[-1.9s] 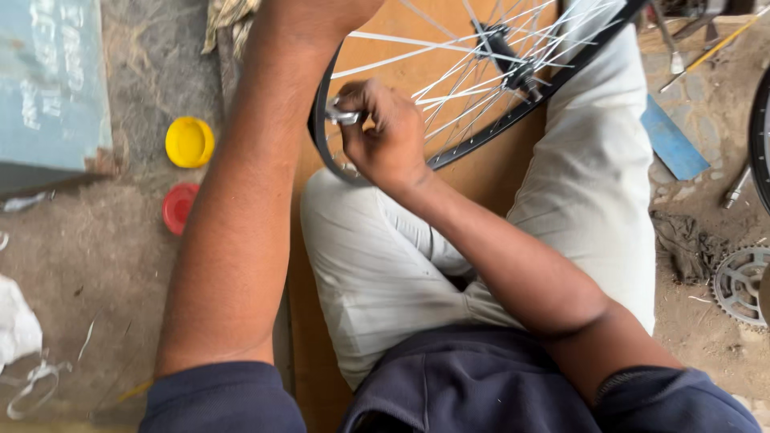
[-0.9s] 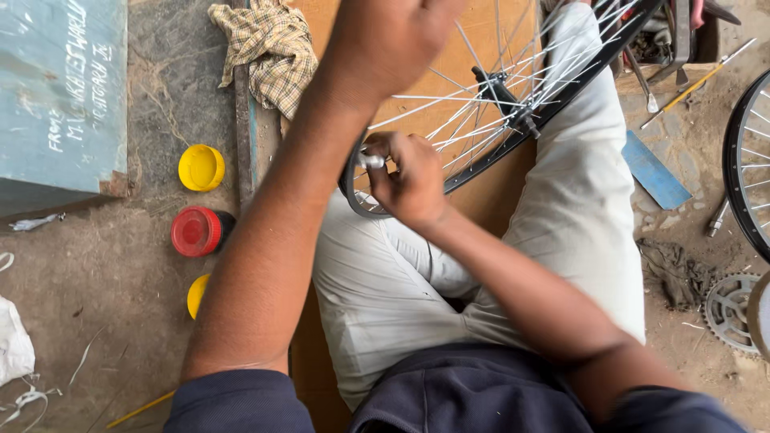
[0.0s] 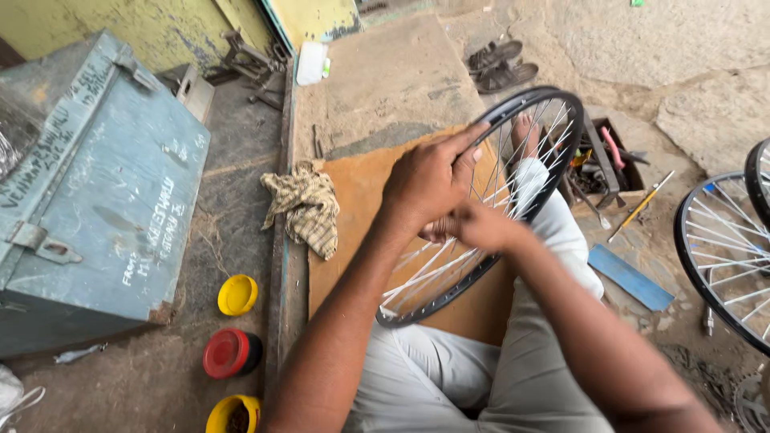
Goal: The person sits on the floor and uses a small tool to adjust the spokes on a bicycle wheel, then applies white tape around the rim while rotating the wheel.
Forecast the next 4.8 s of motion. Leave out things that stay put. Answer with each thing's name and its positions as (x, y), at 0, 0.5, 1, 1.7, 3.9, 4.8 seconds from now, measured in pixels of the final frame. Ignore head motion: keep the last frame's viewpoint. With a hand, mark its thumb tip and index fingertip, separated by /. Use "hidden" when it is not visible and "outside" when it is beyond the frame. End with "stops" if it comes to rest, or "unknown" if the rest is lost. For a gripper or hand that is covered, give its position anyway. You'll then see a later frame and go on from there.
black bicycle wheel with white spokes: (481, 207) (475, 211) (475, 214) (473, 212) (489, 192) (485, 199)
left hand: (472, 154)/(482, 126) (476, 141)/(482, 115) (472, 148)/(474, 121) (467, 149)/(473, 123) (549, 122)/(591, 108) (566, 121)/(599, 115)
right hand: (423, 236)/(427, 244) (426, 221)/(434, 216) (425, 214)/(433, 205) (419, 240)/(410, 217) (427, 255)/(426, 265) (427, 257)/(421, 256)

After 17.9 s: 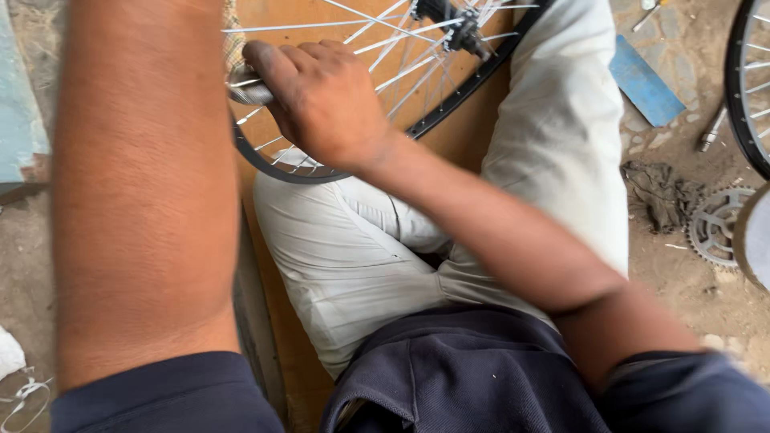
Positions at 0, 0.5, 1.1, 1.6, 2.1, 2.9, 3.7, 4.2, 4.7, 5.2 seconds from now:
black bicycle wheel with white spokes: hidden hidden (421, 12) outside (378, 13) (338, 40) (407, 13) (410, 20) (415, 16) (282, 36)
round silver spoke wrench: (248, 87) (271, 101) (250, 112) (255, 164) (256, 189) (269, 47) (251, 29) (295, 67) (283, 109) (274, 143)
right hand: (255, 96)/(244, 58) (274, 105)/(266, 77) (247, 144)/(249, 92) (268, 197)/(261, 138) (275, 227)/(264, 164) (355, 97)/(307, 24) (263, 36)/(244, 5) (306, 90)/(316, 62) (315, 104)/(294, 59) (446, 153)/(426, 150)

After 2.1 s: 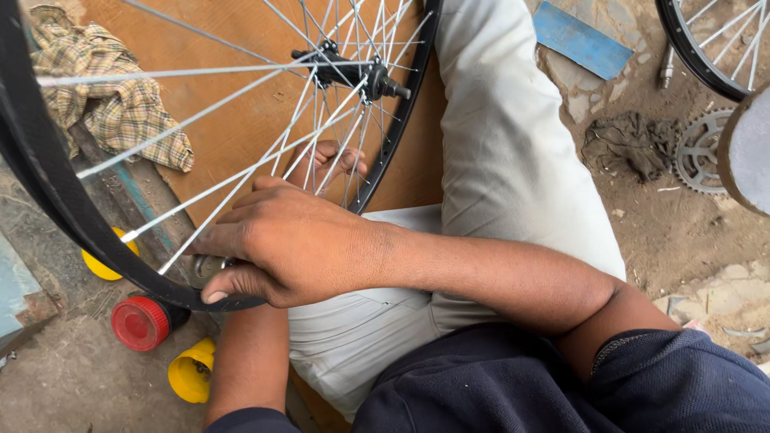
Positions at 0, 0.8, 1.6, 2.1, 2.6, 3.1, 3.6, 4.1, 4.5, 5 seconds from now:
black bicycle wheel with white spokes: (265, 78) (239, 112) (270, 86) (277, 89) (276, 87) (177, 134) outside (165, 74) (247, 84) (249, 83)
round silver spoke wrench: (207, 267) (145, 167) (139, 146) (190, 163) (199, 196) (206, 224) (219, 182) (237, 125) (235, 145) (234, 159)
left hand: (326, 182)/(311, 146) (322, 186)/(304, 143) (203, 238)/(98, 223) (175, 244)/(97, 217) (179, 236)/(107, 207) (96, 237)/(14, 227) outside (120, 215)/(9, 184) (181, 223)/(109, 179) (201, 235)/(121, 194)
right hand: (210, 310)/(192, 253) (189, 216)/(135, 166) (118, 175)/(103, 148) (181, 197)/(176, 176) (216, 189)/(175, 165) (364, 183)/(354, 181) (317, 167)/(309, 156) (262, 168)/(221, 101) (247, 179)/(210, 109) (242, 198)/(204, 135)

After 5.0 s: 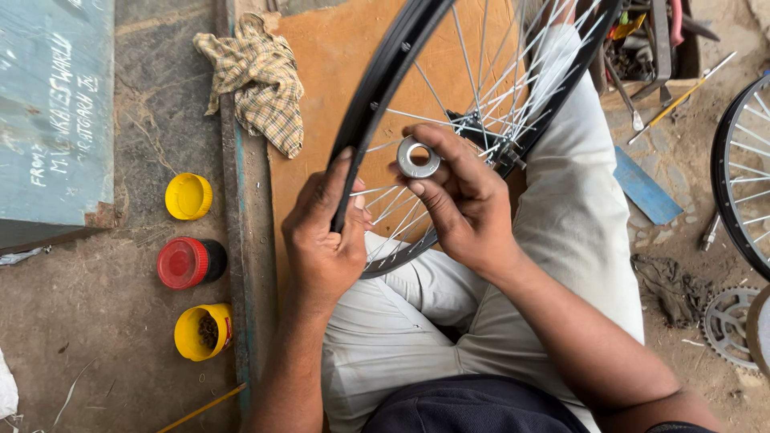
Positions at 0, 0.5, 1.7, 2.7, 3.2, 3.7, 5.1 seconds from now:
black bicycle wheel with white spokes: (472, 108) (489, 115) (487, 119) (492, 128) (475, 134) (473, 132) (468, 126)
round silver spoke wrench: (419, 156) (385, 154) (351, 168) (376, 181) (383, 170) (379, 164) (368, 183)
left hand: (355, 205)/(346, 150) (366, 203)/(355, 157) (343, 219)/(337, 166) (356, 230)/(355, 181) (367, 225)/(360, 180) (364, 222)/(357, 178) (359, 216)/(349, 172)
right hand: (413, 188)/(416, 131) (396, 160)/(385, 138) (358, 167)/(358, 123) (362, 182)/(369, 152) (389, 164)/(400, 147) (368, 207)/(372, 171) (382, 185)/(371, 169)

